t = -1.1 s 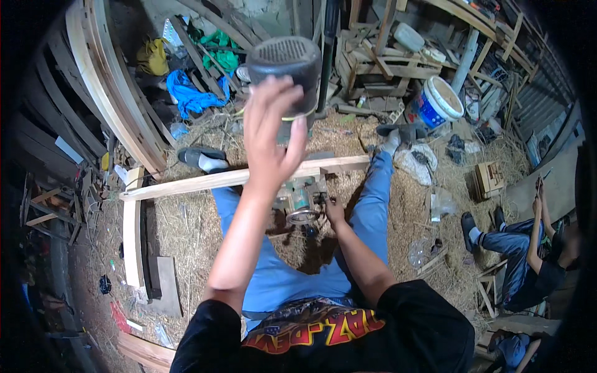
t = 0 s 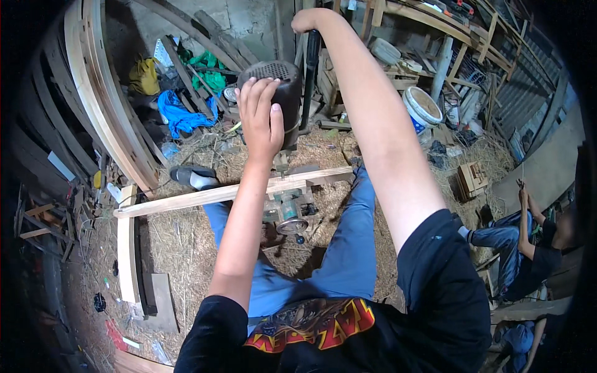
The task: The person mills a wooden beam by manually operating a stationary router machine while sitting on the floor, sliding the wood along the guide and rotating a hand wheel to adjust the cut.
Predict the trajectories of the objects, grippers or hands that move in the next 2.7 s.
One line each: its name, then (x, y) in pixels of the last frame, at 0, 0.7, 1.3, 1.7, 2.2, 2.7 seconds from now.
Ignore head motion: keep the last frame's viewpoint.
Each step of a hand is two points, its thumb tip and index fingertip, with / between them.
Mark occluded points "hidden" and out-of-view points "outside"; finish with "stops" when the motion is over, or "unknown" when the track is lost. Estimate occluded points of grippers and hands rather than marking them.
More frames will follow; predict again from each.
black machine lever handle: (312, 63) (328, 109) (322, 122) (321, 110) (323, 133) (321, 119)
left hand: (275, 106)/(277, 84) (277, 135)/(270, 111) (310, 190)/(310, 171) (319, 152)/(313, 120) (340, 158)/(320, 130) (329, 160)/(318, 128)
right hand: (294, 34)/(299, 32) (300, 63)/(304, 49) (323, 69)/(303, 80) (341, 82)/(321, 98) (348, 120)/(329, 130) (346, 113)/(331, 121)

